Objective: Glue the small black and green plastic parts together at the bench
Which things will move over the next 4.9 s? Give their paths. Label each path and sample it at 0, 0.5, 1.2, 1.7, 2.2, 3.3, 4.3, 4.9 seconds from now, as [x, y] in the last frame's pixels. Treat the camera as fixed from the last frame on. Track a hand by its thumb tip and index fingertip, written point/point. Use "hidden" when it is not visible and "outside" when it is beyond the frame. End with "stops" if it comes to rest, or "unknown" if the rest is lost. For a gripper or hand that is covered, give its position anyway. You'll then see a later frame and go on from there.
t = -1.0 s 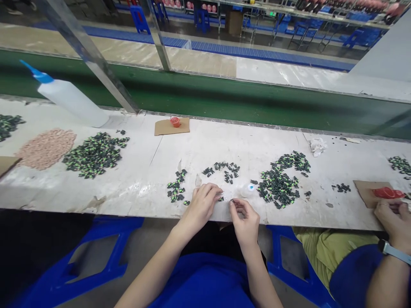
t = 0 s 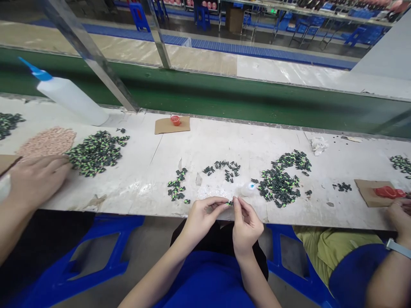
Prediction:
small glue bottle with blue nozzle: [249, 188] [249, 188] [249, 188] [249, 188] [249, 188] [247, 196] [233, 196] [233, 195]
black and green plastic part: [230, 203] [228, 204] [232, 210] [231, 215] [234, 214] hidden hidden hidden
small black plastic part: [233, 201] [231, 204] [234, 211] [233, 215] [236, 214] hidden hidden hidden
left hand: [227, 204]/[230, 202] [230, 207]/[231, 204] [228, 207]/[235, 210] [226, 210]/[234, 216] [232, 216]/[240, 211] [208, 199]/[210, 199] [209, 197]/[210, 184] [209, 197]/[210, 184]
right hand: [234, 202]/[233, 200] [232, 206]/[228, 204] [233, 213]/[235, 205] [231, 215]/[236, 210] [237, 219]/[240, 212] [241, 199]/[247, 194] [235, 192]/[233, 197] [234, 193]/[233, 199]

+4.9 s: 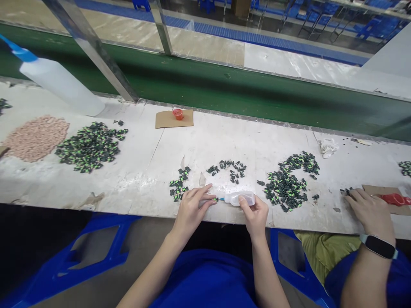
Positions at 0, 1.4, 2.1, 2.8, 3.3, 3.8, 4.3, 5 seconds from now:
small glue bottle with blue nozzle: [239, 199] [255, 191] [253, 188] stops
black and green plastic part: [216, 199] [215, 200] [215, 200] [217, 199] [221, 204] [229, 209] [232, 210] hidden
small black plastic part: hidden hidden [222, 182] [225, 200] [224, 202] [230, 208] [233, 210] hidden
left hand: [213, 199]/[214, 186] [213, 193]/[214, 189] [219, 181]/[221, 183] [213, 197]/[218, 198] [217, 201]/[223, 203] [227, 211]/[231, 208] [229, 213]/[232, 209] [181, 183]/[183, 178]
right hand: [240, 196]/[238, 202] [249, 196]/[258, 193] [239, 206]/[244, 198] [227, 204]/[223, 197] [224, 206]/[221, 203] [229, 211]/[234, 202] [231, 213]/[236, 205] [285, 200]/[287, 197]

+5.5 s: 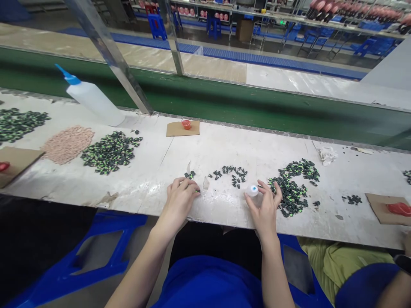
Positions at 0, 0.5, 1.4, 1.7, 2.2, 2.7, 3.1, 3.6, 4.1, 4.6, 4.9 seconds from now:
small glue bottle with blue nozzle: [252, 192] [261, 206] [247, 200] [247, 200] [248, 200] [248, 200] [248, 201] [262, 194] [253, 189] stops
black and green plastic part: [198, 191] [224, 201] stops
small black plastic part: hidden hidden hidden hidden hidden hidden hidden hidden [210, 177] [235, 199] [236, 200]
left hand: [199, 190]/[202, 193] [221, 203]/[225, 197] [222, 203]/[226, 195] [222, 203]/[226, 195] [222, 203]/[226, 196] [222, 203]/[226, 196] [222, 203]/[225, 197] [217, 193]/[220, 189] [209, 177]/[212, 179] [233, 201]/[236, 199] [222, 201]/[225, 200]
right hand: [247, 194]/[254, 190] [255, 205]/[256, 201] [245, 197]/[244, 201] [245, 197]/[244, 202] [245, 196]/[245, 202] [245, 197]/[245, 202] [245, 197]/[245, 202] [257, 197]/[268, 195] [247, 192]/[259, 185] [238, 200]/[237, 200] [237, 202]/[234, 198]

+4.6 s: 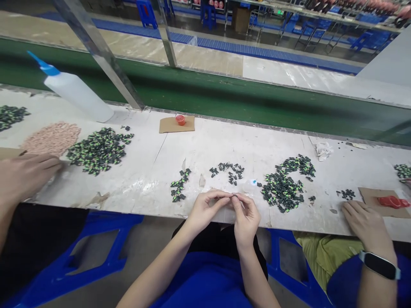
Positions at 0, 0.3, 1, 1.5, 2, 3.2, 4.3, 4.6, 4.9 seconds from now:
small glue bottle with blue nozzle: [250, 187] [250, 187] [250, 187] [250, 187] [250, 187] [259, 193] [246, 201] stops
black and green plastic part: [221, 199] [221, 199] [226, 204] [230, 207] [229, 208] hidden hidden hidden hidden
small black plastic part: [231, 197] [233, 197] [228, 203] [231, 207] [231, 208] hidden hidden hidden hidden
left hand: [229, 198]/[232, 196] [218, 199]/[222, 197] [221, 202]/[227, 204] [227, 209]/[232, 206] [228, 211]/[231, 209] [178, 183]/[186, 180] [220, 203]/[222, 198] stops
right hand: [235, 197]/[234, 197] [234, 200]/[231, 196] [228, 206]/[225, 204] [230, 209]/[236, 201] [228, 212]/[235, 202] [249, 195]/[260, 193] [245, 195]/[247, 207] [244, 195]/[243, 204] [244, 195]/[242, 202]

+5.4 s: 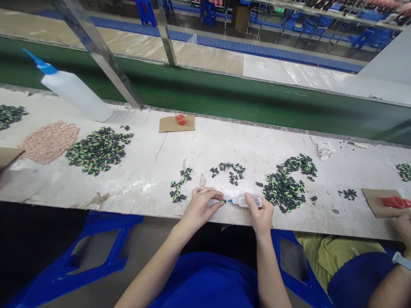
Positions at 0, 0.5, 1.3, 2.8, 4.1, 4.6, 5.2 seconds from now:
small glue bottle with blue nozzle: [247, 201] [247, 202] [260, 184] [260, 180] stops
black and green plastic part: [224, 201] [224, 200] hidden [221, 186] [250, 204] [248, 205] hidden
small black plastic part: hidden hidden hidden [232, 189] [252, 204] [251, 206] hidden
left hand: [222, 204]/[224, 198] [222, 203]/[224, 199] [217, 183]/[219, 182] [217, 186]/[221, 185] [248, 210]/[253, 206] [243, 204]/[251, 197] [191, 179]/[193, 177]
right hand: [246, 194]/[244, 204] [246, 194]/[247, 207] [252, 184]/[264, 183] [233, 192]/[230, 188] [251, 208]/[251, 202] [250, 209]/[249, 200] [255, 189]/[274, 175]

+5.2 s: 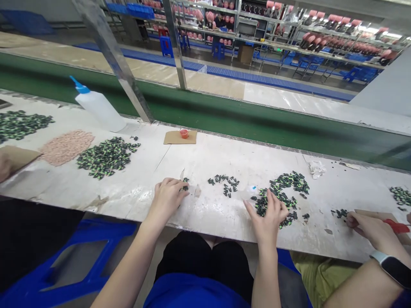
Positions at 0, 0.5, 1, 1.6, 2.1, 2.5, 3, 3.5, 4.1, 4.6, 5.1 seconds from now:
small glue bottle with blue nozzle: [250, 192] [254, 204] [255, 213] [244, 216] [242, 215] [243, 215] [243, 215] [244, 215] [241, 199] stops
black and green plastic part: hidden [209, 197] [221, 210] stops
small black plastic part: hidden hidden hidden hidden hidden hidden hidden hidden hidden [221, 198] [235, 211]
left hand: [186, 188]/[188, 187] [205, 196]/[211, 198] [216, 211]/[221, 205] [218, 210]/[221, 208] [218, 210]/[221, 208] [218, 210]/[221, 208] [218, 210]/[221, 208] [218, 210]/[221, 208] [207, 182]/[211, 180] [218, 196]/[220, 199] [220, 210]/[223, 206]
right hand: [246, 201]/[265, 189] [253, 204]/[252, 197] [253, 210]/[252, 210] [244, 210]/[243, 222] [243, 210]/[242, 222] [243, 209]/[242, 223] [243, 210]/[244, 224] [245, 210]/[245, 223] [234, 200]/[248, 194] [228, 216]/[230, 207] [236, 216]/[232, 207]

